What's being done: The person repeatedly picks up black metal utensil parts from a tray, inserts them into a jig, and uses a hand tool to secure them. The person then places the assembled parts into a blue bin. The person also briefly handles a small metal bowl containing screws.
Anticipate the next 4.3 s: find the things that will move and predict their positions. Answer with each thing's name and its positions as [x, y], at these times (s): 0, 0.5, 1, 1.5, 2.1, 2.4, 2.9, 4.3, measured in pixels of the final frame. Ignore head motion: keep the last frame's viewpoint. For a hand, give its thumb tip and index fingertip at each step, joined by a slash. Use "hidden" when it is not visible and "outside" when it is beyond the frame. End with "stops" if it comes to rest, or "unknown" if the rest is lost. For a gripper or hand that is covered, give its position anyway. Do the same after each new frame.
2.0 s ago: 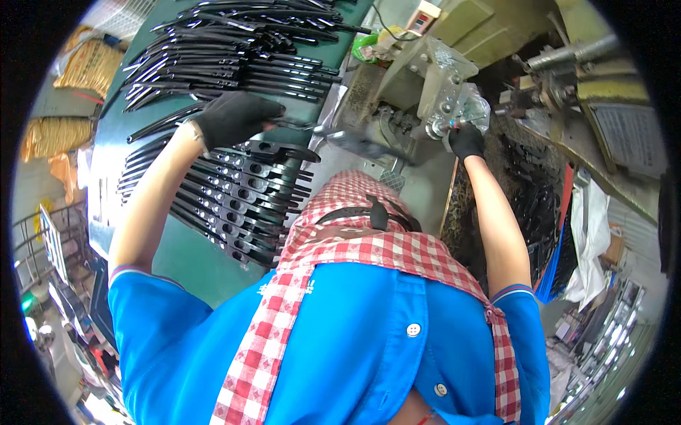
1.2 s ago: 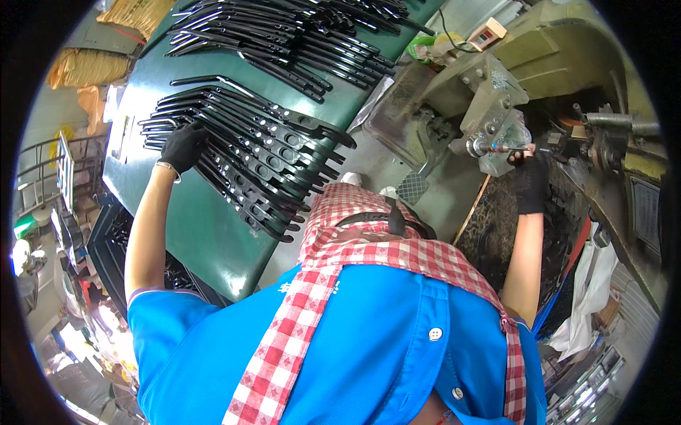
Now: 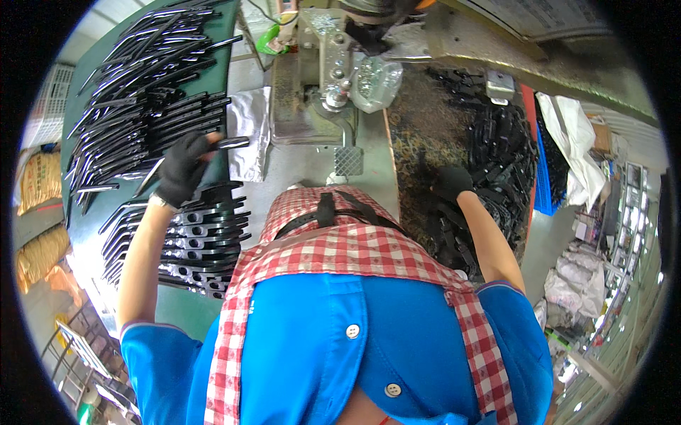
bent glossy black metal arm: [186, 152] [251, 122] [225, 124] [239, 123] [241, 77] [245, 82] [225, 68] [153, 262]
black wiper arm head: [438, 183] [443, 113] [396, 114] [395, 104] [399, 75] [390, 87] [391, 82] [222, 246]
left hand: [207, 156]/[218, 134] [313, 129]/[317, 102] [302, 125]/[287, 113] [311, 122]/[297, 111] [317, 81]/[299, 69] [323, 88]/[307, 81] [313, 82]/[300, 64] [162, 246]/[162, 234]
right hand: [437, 186]/[446, 182] [454, 112]/[433, 114] [405, 104]/[388, 111] [393, 97]/[395, 95] [411, 69]/[402, 73] [400, 77]/[393, 89] [396, 92]/[387, 87] [383, 69]/[382, 67]

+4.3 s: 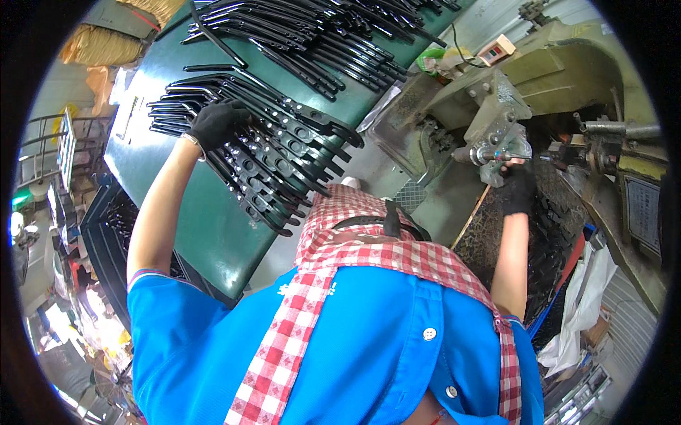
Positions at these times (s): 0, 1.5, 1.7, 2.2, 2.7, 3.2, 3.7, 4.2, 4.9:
bent glossy black metal arm: hidden [324, 42] [354, 41] [426, 100] [438, 109] [417, 120] [403, 107] [377, 91] [427, 69]
black wiper arm head: hidden hidden [532, 260] [534, 216] [528, 215] [517, 211] [508, 214] [491, 214] [541, 186]
left hand: [239, 127]/[248, 119] [334, 60]/[352, 51] [364, 59]/[382, 50] [451, 137]/[452, 117] [467, 148]/[464, 130] [455, 160]/[445, 144] [417, 120]/[394, 109] [382, 94]/[357, 86] [420, 69]/[396, 64]
right hand: [513, 160]/[513, 158] [480, 268]/[490, 269] [520, 260]/[523, 264] [562, 244]/[561, 240] [566, 236]/[567, 229] [551, 222]/[554, 215] [494, 224]/[507, 211] [484, 224]/[497, 223] [522, 190]/[535, 179]

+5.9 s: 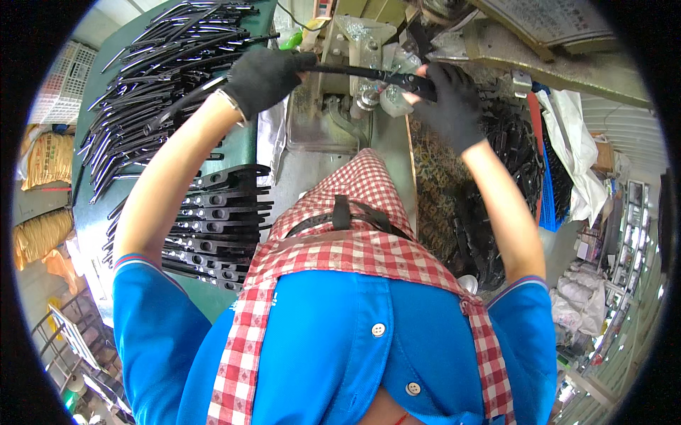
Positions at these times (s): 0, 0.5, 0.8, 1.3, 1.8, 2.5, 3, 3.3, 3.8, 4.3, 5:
bent glossy black metal arm: [261, 69] [255, 73] [268, 69] [168, 190] [150, 220] hidden hidden hidden hidden hidden hidden
black wiper arm head: [418, 85] [425, 91] [433, 82] [280, 163] [230, 219] hidden hidden hidden hidden hidden hidden
bent glossy black metal arm: hidden hidden hidden hidden hidden [145, 167] [225, 126] [296, 120] [293, 123] [296, 122] [286, 76]
black wiper arm head: hidden hidden hidden hidden hidden hidden [489, 163] [471, 128] [463, 127] [443, 121] [431, 82]
left hand: [300, 77]/[310, 62] [302, 79]/[305, 67] [327, 75]/[336, 61] [186, 187]/[194, 173] [150, 209]/[147, 201] [144, 182]/[145, 166] [248, 132]/[261, 109] [353, 131]/[343, 115] [349, 135]/[338, 118] [354, 134]/[341, 121] [345, 80]/[337, 67]
right hand: [407, 95]/[423, 76] [399, 129]/[400, 126] [398, 99]/[401, 96] [394, 91]/[398, 86] [415, 64]/[415, 63] [460, 184]/[463, 180] [510, 147]/[507, 144] [532, 119]/[524, 127] [521, 113]/[515, 119] [500, 103]/[493, 119] [435, 75]/[431, 73]

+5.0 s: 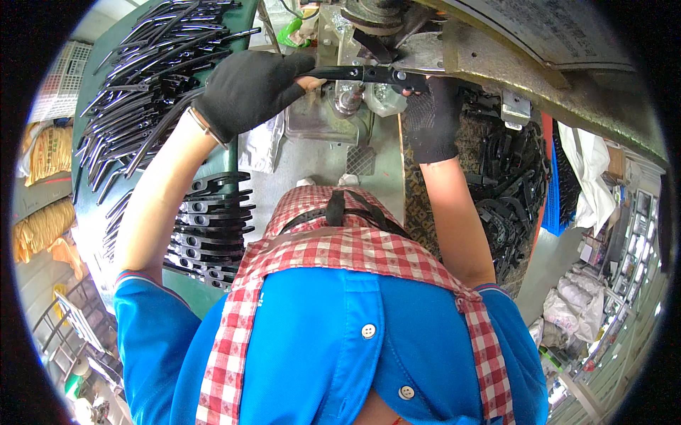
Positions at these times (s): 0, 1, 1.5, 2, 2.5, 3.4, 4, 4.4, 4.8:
bent glossy black metal arm: [250, 85] [233, 77] [230, 90] [156, 223] hidden hidden hidden hidden hidden
black wiper arm head: [417, 83] [409, 92] [431, 82] [224, 219] hidden hidden hidden hidden hidden
bent glossy black metal arm: hidden hidden hidden hidden hidden [139, 163] [219, 119] [235, 129] [226, 121]
black wiper arm head: hidden hidden hidden hidden hidden hidden [485, 120] [432, 116] [411, 114]
left hand: [311, 87]/[306, 70] [293, 85]/[296, 63] [297, 93]/[322, 71] [157, 218]/[160, 209] [140, 177]/[137, 161] [139, 162]/[141, 151] [257, 122]/[257, 97] [288, 130]/[286, 108] [281, 126]/[275, 106]
right hand: [424, 72]/[421, 70] [394, 100]/[395, 97] [388, 85]/[395, 79] [384, 85]/[391, 81] [392, 58]/[386, 61] [415, 97]/[422, 98] [491, 119]/[494, 113] [454, 111]/[445, 104] [423, 97]/[409, 114]

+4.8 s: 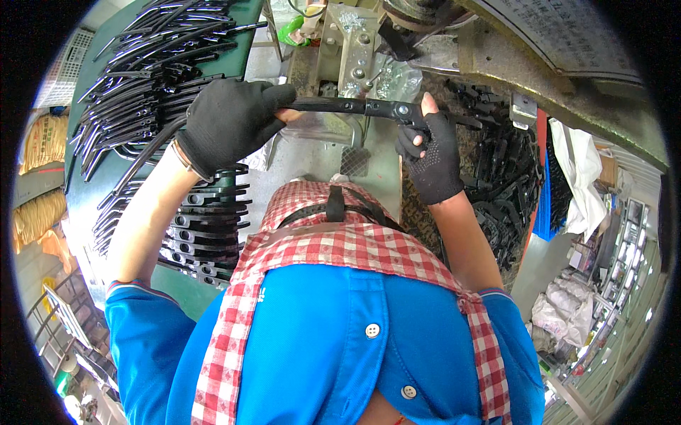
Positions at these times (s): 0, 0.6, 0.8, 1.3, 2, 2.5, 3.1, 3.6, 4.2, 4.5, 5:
bent glossy black metal arm: [234, 108] [254, 77] [254, 65] [251, 62] [248, 67] [173, 154] [153, 180] hidden hidden hidden hidden
black wiper arm head: [417, 115] [425, 82] [421, 82] [413, 88] [419, 93] [277, 139] [211, 175] hidden hidden hidden hidden
bent glossy black metal arm: hidden hidden hidden hidden hidden hidden hidden [137, 155] [141, 152] [173, 135] [250, 97]
black wiper arm head: hidden hidden hidden hidden hidden hidden hidden hidden hidden [502, 150] [466, 120]
left hand: [290, 117]/[286, 96] [314, 79]/[303, 66] [312, 76]/[309, 55] [315, 76]/[317, 56] [316, 81]/[311, 64] [195, 155]/[204, 134] [146, 165]/[144, 159] [152, 177]/[148, 152] [150, 158]/[154, 144] [201, 131]/[211, 107] [287, 102]/[290, 79]
right hand: [429, 99]/[415, 114] [438, 71]/[436, 85] [434, 73]/[435, 89] [420, 91]/[403, 93] [387, 86]/[394, 83] [389, 87]/[393, 83] [405, 63]/[402, 65] [398, 59]/[397, 62] [494, 135]/[502, 140] [495, 141]/[506, 142] [476, 118]/[477, 107]

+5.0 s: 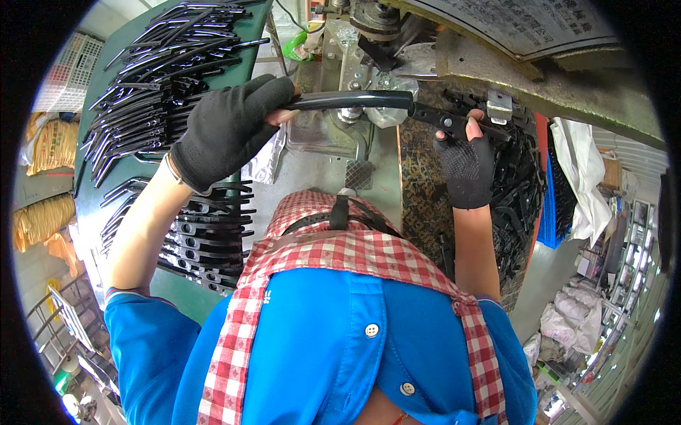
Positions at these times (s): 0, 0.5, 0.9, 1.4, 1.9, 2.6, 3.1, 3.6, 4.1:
bent glossy black metal arm: [250, 109] [251, 128] [254, 132] [263, 82] [257, 81] [249, 79] [255, 82] [146, 175] [154, 190]
black wiper arm head: [458, 125] [432, 132] [414, 126] [414, 96] [413, 90] [416, 102] [442, 82] [222, 159] [230, 179]
left hand: [283, 114]/[286, 93] [308, 136]/[290, 128] [311, 138]/[289, 132] [314, 88]/[294, 78] [326, 91]/[312, 79] [313, 94]/[311, 76] [325, 93]/[346, 70] [161, 177]/[161, 174] [181, 186]/[186, 178]
right hand: [467, 123]/[468, 112] [443, 114]/[433, 117] [422, 100]/[417, 115] [423, 85]/[424, 93] [423, 80]/[414, 88] [390, 104]/[392, 103] [379, 94]/[388, 93] [398, 89]/[396, 95] [398, 76]/[395, 73]

